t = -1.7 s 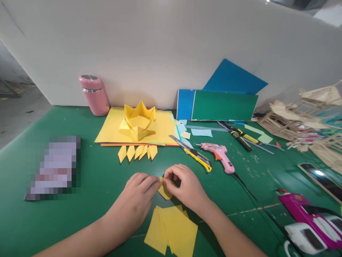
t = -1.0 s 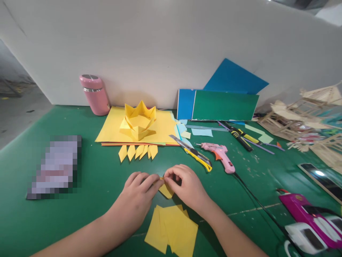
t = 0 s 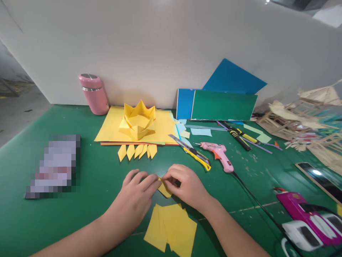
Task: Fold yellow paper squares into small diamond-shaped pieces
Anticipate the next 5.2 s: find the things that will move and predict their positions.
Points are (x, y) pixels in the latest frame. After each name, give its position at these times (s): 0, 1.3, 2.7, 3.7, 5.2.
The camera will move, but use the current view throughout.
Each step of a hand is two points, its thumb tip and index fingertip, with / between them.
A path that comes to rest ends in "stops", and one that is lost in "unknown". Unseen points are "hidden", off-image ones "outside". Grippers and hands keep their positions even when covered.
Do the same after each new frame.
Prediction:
small folded yellow paper piece: (164, 188) (163, 188) (161, 187) (162, 179) (161, 177)
left hand: (147, 190)/(161, 185) (150, 185)/(160, 181) (155, 185)/(153, 184) (150, 186)/(161, 189) (146, 184)/(159, 193)
right hand: (165, 179)/(165, 186) (164, 181)/(166, 190) (158, 198)/(159, 190) (169, 178)/(162, 183) (163, 182)/(165, 186)

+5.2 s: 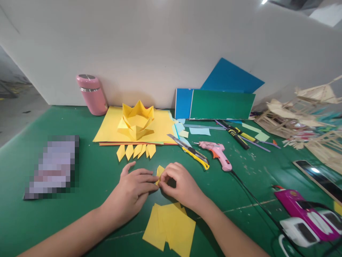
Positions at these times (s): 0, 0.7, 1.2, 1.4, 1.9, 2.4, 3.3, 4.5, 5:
left hand: (145, 184)/(158, 193) (146, 189)/(161, 192) (143, 186)/(159, 192) (141, 185)/(158, 191) (148, 184)/(158, 189) (156, 182)/(158, 187) (153, 182)/(157, 181) (152, 182)/(156, 187) (149, 186)/(156, 194)
right hand: (162, 182)/(164, 186) (163, 181)/(164, 184) (165, 183)/(159, 188) (164, 183)/(159, 187) (162, 185)/(160, 189) (161, 185)/(160, 189) (158, 178)/(162, 184) (164, 179)/(163, 178) (163, 176)/(162, 171)

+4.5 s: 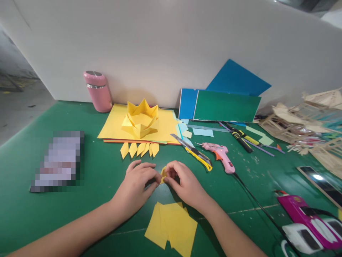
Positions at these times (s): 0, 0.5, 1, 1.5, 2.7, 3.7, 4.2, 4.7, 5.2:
left hand: (154, 180)/(158, 185) (152, 184)/(158, 192) (143, 186)/(159, 193) (143, 183)/(157, 190) (148, 182)/(162, 190) (144, 182)/(161, 190) (145, 194)/(167, 192) (141, 203)/(171, 189) (147, 200)/(171, 192)
right hand: (166, 178)/(166, 177) (165, 175)/(164, 169) (164, 176)/(165, 167) (165, 176)/(164, 167) (164, 175)/(161, 164) (184, 177)/(168, 161) (182, 171)/(170, 163) (181, 170)/(169, 163) (175, 169)/(169, 155)

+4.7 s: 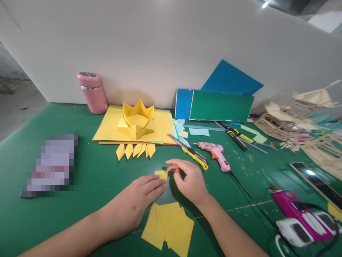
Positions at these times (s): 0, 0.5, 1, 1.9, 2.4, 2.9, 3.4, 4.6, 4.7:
left hand: (137, 205)/(167, 190) (144, 202)/(168, 192) (142, 204)/(169, 192) (145, 202)/(167, 193) (145, 200)/(166, 191) (145, 197)/(165, 190) (147, 196)/(165, 191) (147, 191)/(162, 185) (146, 191)/(162, 185)
right hand: (178, 170)/(165, 164) (172, 169)/(165, 156) (169, 173)/(163, 157) (169, 171)/(166, 155) (167, 175)/(165, 158) (168, 175)/(159, 164) (167, 175)/(160, 168) (169, 173)/(159, 168) (169, 172)/(158, 169)

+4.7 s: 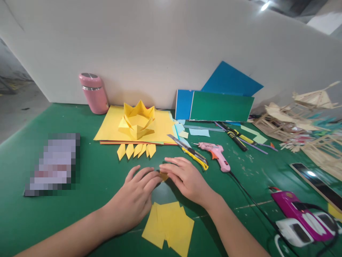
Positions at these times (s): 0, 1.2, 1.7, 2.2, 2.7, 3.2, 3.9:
left hand: (147, 191)/(163, 185) (149, 191)/(164, 183) (151, 187)/(161, 180) (148, 182)/(160, 180) (145, 185)/(160, 182) stops
right hand: (169, 171)/(159, 169) (171, 173)/(159, 166) (170, 181)/(158, 171) (162, 182)/(160, 185) (162, 176)/(163, 182) (162, 178)/(165, 182) (163, 174)/(166, 181)

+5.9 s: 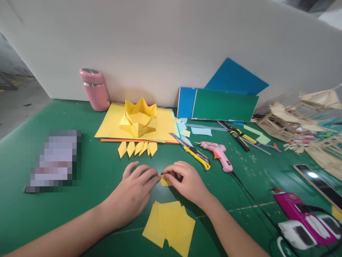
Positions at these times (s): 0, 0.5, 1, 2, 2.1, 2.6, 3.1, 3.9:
left hand: (145, 187)/(161, 181) (148, 189)/(164, 185) (149, 189)/(165, 184) (146, 188)/(164, 184) (146, 189)/(164, 184) (147, 188)/(163, 184) (148, 188)/(163, 184) (146, 186)/(161, 190)
right hand: (166, 174)/(163, 177) (166, 173)/(165, 178) (167, 176)/(166, 181) (167, 177)/(165, 183) (167, 176)/(165, 182) (168, 179)/(170, 187) (171, 180)/(175, 189) (166, 178)/(158, 179)

